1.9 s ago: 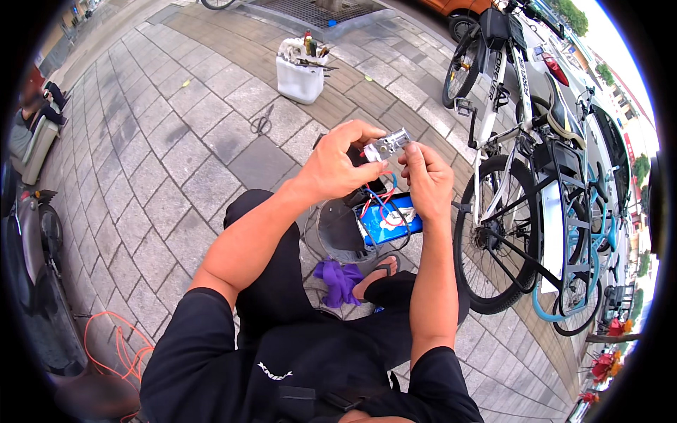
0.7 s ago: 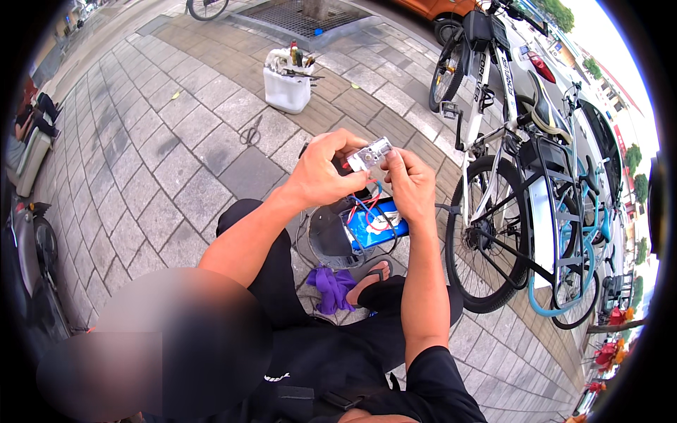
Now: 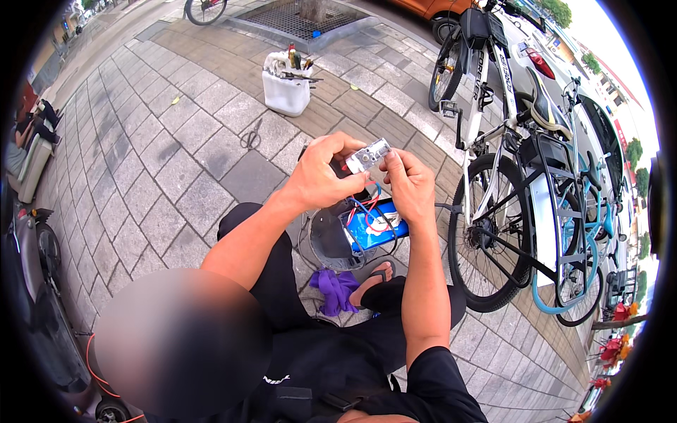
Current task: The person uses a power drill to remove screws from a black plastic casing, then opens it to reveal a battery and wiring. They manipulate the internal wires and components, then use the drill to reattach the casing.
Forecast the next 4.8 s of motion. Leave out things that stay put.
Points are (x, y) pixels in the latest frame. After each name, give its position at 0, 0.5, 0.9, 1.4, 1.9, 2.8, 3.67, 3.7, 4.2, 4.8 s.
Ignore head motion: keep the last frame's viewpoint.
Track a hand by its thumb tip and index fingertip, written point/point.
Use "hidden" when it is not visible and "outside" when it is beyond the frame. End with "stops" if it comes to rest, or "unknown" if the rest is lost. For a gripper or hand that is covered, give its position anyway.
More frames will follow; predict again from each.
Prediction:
silver key lock switch with wires: (368, 157) (368, 151) (364, 152) (365, 152) (367, 154) (365, 156) (326, 149) (324, 149) (334, 156) (337, 150)
left hand: (367, 179)/(365, 152) (368, 175)/(363, 146) (365, 172)/(362, 140) (365, 175)/(364, 141) (368, 177)/(369, 141) (366, 177)/(369, 141) (351, 152)/(347, 134) (350, 152)/(344, 133) (324, 129)/(353, 124) (326, 131)/(358, 129)

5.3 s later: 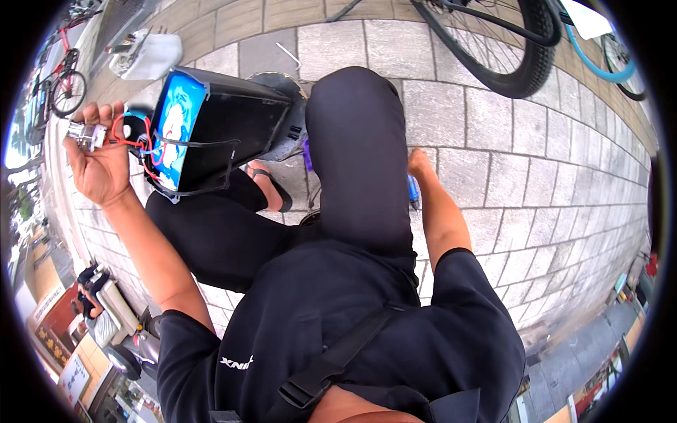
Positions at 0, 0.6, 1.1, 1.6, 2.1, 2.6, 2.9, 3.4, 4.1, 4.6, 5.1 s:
silver key lock switch with wires: (87, 134) (84, 139) (97, 129) (111, 116) (120, 88) (122, 85) (122, 83) (123, 81) (133, 74) (134, 78) (125, 86)
blue cordless power drill: (414, 192) (430, 168) (450, 136) outside hidden (26, 280) (25, 263) (27, 262) (30, 287) (32, 278) hidden
left hand: (65, 148)/(79, 116) (75, 121)/(97, 99) (81, 115)/(109, 97) (88, 109)/(113, 90) (109, 93)/(113, 79) (100, 100)/(96, 81) (97, 98)/(97, 80) (100, 95)/(98, 80) (116, 90)/(105, 80) (116, 88)/(105, 84) (110, 94)/(110, 77)
right hand: (406, 157)/(413, 154) (407, 165)/(408, 163) (456, 146)/(447, 131) unknown

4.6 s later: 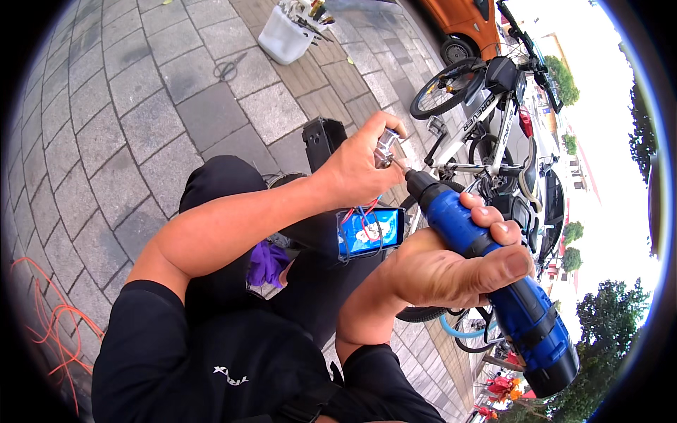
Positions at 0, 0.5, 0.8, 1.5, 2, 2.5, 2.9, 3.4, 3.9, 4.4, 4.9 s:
silver key lock switch with wires: (385, 148) (377, 135) (374, 132) (375, 133) (350, 118) (343, 123) (362, 162) stops
blue cordless power drill: (497, 275) (518, 291) (510, 297) (462, 270) hidden hidden hidden hidden hidden hidden hidden
left hand: (407, 165)/(404, 138) (405, 161)/(398, 130) (406, 159)/(397, 128) (401, 150)/(399, 131) (368, 141)/(360, 99) (337, 115)/(329, 87) (323, 91)/(313, 74) (282, 42)/(282, 45) (313, 83)/(310, 72) (275, 93)/(277, 80) (267, 93)/(270, 80)
right hand: (524, 262)/(527, 246) (552, 299)/(545, 273) (518, 273)/(518, 266) (441, 252)/(456, 260) (320, 284)/(326, 286) (293, 291)/(293, 294) (311, 282)/(314, 281) (415, 238)/(415, 234) (378, 52)/(383, 46) (330, 42)/(340, 33) (322, 46)/(332, 31)

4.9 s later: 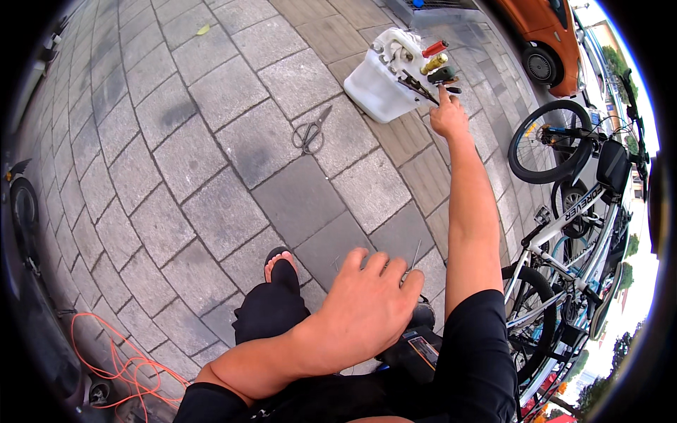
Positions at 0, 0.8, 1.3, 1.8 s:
white plastic tool container: (389, 79) (386, 82) (380, 153) (373, 220)
left hand: (403, 308)/(406, 283) (402, 299)/(402, 283) (382, 266)/(377, 242) (363, 268)/(356, 240)
right hand: (432, 109)/(443, 84) (407, 108)/(424, 99) (370, 188)/(387, 182) (360, 262)/(387, 234)

